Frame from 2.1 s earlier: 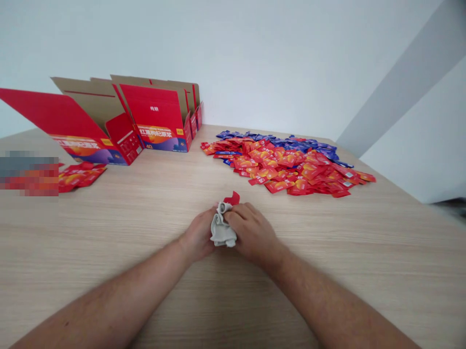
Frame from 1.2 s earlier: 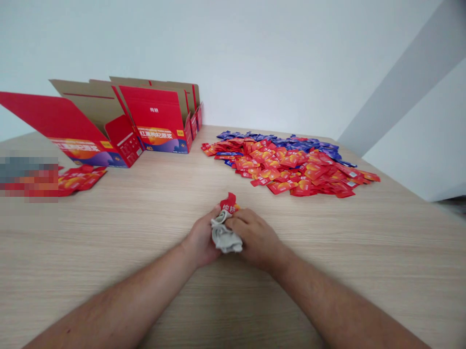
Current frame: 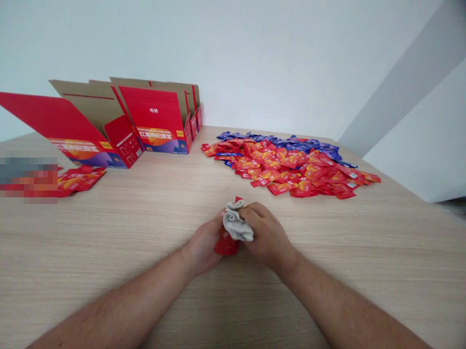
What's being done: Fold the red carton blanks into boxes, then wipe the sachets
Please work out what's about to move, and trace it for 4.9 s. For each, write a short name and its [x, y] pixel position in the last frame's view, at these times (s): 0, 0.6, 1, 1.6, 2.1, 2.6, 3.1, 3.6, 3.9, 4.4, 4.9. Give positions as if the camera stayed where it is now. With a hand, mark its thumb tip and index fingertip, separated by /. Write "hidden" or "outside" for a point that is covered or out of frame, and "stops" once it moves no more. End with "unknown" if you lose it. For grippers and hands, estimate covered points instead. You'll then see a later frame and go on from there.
light grey wiping cloth: [237, 223] [238, 223] [230, 234] [263, 200] [224, 248] [225, 243] [231, 229] [238, 219] [251, 210] [251, 207] [223, 247]
red sachet: [227, 241] [227, 243] [221, 253] [226, 225] [232, 211] [230, 210] [218, 217] [228, 231] [235, 234] [234, 234] [223, 215]
left hand: [229, 211]/[240, 213] [231, 214]/[242, 218] [232, 215]/[240, 222] [230, 216]/[230, 212] [232, 214]/[236, 221] [225, 211]/[236, 217] [213, 204]/[232, 205] [225, 211]/[238, 212] [234, 216]/[245, 219] [229, 213]/[245, 222] [216, 206]/[232, 203]
right hand: [236, 227]/[231, 221] [236, 226]/[231, 220] [234, 232]/[227, 225] [256, 203]/[256, 202] [229, 235]/[224, 229] [228, 239]/[223, 233] [228, 240]/[223, 235] [234, 231]/[229, 227] [243, 218]/[241, 212] [244, 218]/[240, 211] [225, 252]/[220, 246]

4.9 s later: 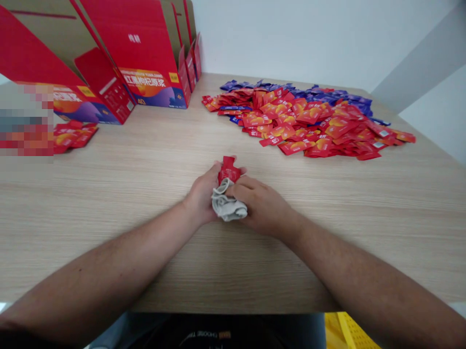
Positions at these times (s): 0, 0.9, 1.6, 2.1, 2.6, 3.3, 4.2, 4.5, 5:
light grey wiping cloth: [228, 203] [252, 173] [266, 165] [262, 165] [248, 179] [245, 179] [247, 173] [248, 174] [232, 200]
red sachet: [229, 174] [238, 204] [160, 145] hidden hidden hidden hidden hidden hidden
red sachet: [270, 142] [270, 142] [270, 142] [270, 142] [270, 142] [266, 146] [237, 195] [236, 187] [241, 167]
left hand: [221, 163]/[238, 161] [238, 174]/[249, 181] [161, 155]/[167, 143] [58, 100]/[40, 75] [215, 146]/[220, 138] [275, 147]/[269, 131] [246, 192]/[250, 174] [238, 163]/[247, 168] [238, 161]/[248, 169]
right hand: [230, 207]/[226, 202] [243, 181]/[243, 177] [263, 168]/[262, 167] [260, 168]/[257, 164] [255, 184]/[248, 180] [254, 183]/[247, 177] [250, 177]/[245, 173] [245, 183]/[240, 178] [242, 190]/[235, 186]

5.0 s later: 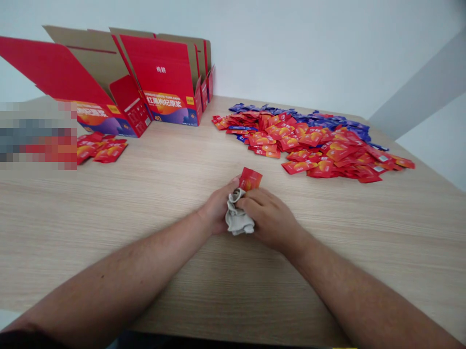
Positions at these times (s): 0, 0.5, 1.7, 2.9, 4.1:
light grey wiping cloth: [238, 215] [259, 170] [244, 192] [233, 218] [236, 209]
red sachet: [248, 183] [246, 196] [238, 174] [239, 181] [242, 178]
left hand: [245, 178]/[255, 187] [244, 178]/[256, 179] [233, 174]/[247, 180] [232, 173]/[254, 176] [237, 176]/[250, 179]
right hand: [248, 206]/[241, 202] [257, 178]/[254, 173] [244, 204]/[239, 199] [239, 211]/[235, 208] [244, 204]/[237, 200]

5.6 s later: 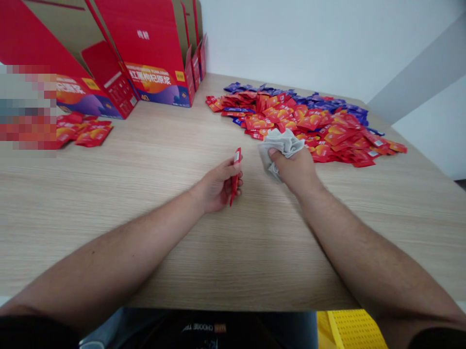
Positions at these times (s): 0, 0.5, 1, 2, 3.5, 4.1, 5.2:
light grey wiping cloth: [282, 146] [287, 158] [239, 183] [239, 199] [234, 210] [251, 182] hidden
red sachet: [235, 176] [239, 175] [239, 203] [236, 172] [235, 177] [243, 201] hidden
left hand: [243, 163]/[242, 164] [245, 167]/[244, 165] [244, 169]/[249, 174] [229, 159]/[244, 154] [228, 158]/[241, 153] [249, 171]/[266, 174] [66, 75]/[58, 72]
right hand: [272, 150]/[270, 144] [274, 162]/[275, 158] [241, 187]/[235, 182] [239, 202]/[233, 200] [241, 205]/[234, 202] [251, 183]/[247, 177] unknown

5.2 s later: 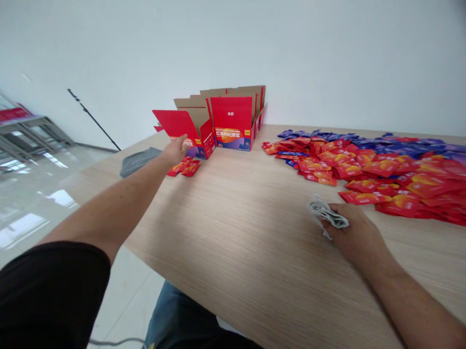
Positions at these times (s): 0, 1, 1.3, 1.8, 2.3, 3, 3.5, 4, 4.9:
light grey wiping cloth: hidden [303, 226] [302, 228] [302, 227] [302, 229] [316, 216] [311, 221] [300, 222] [295, 236]
red sachet: [360, 198] [360, 198] [367, 194] [357, 203] [304, 193] [306, 240] [290, 226] [294, 238] [286, 218]
left hand: [196, 141]/[190, 138] [332, 198]/[335, 192] [358, 203]/[348, 192] [348, 205]/[344, 201] [305, 195]/[306, 192] [301, 208]/[317, 222] [286, 201]/[305, 212] [292, 206]/[310, 211] [285, 199]/[301, 202]

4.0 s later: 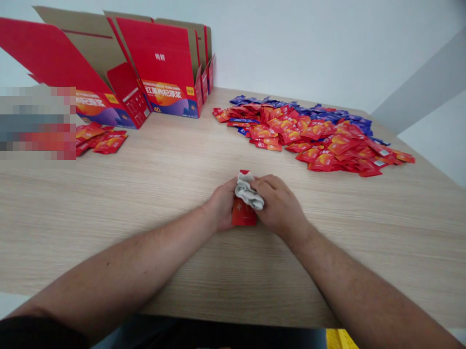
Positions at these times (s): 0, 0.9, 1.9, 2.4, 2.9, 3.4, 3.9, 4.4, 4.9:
light grey wiping cloth: [248, 192] [244, 207] [264, 178] [254, 189] [245, 205] [234, 235] [232, 229] [260, 183] [271, 180]
red sachet: [243, 208] [235, 190] [245, 211] [241, 214] [240, 220] [234, 195] [234, 194] [246, 215] [234, 204]
left hand: [241, 176]/[257, 180] [235, 170]/[250, 172] [246, 179]/[266, 191] [244, 179]/[262, 190] [250, 188]/[255, 190] [235, 177]/[241, 178] [237, 178]/[243, 178] [248, 184]/[257, 190] [236, 179]/[236, 179]
right hand: [246, 203]/[238, 197] [243, 216]/[238, 210] [257, 190]/[253, 184] [252, 201]/[247, 198] [245, 212]/[241, 208] [239, 226]/[234, 221] [239, 219]/[234, 215] [257, 188]/[254, 185] [267, 180]/[265, 179]

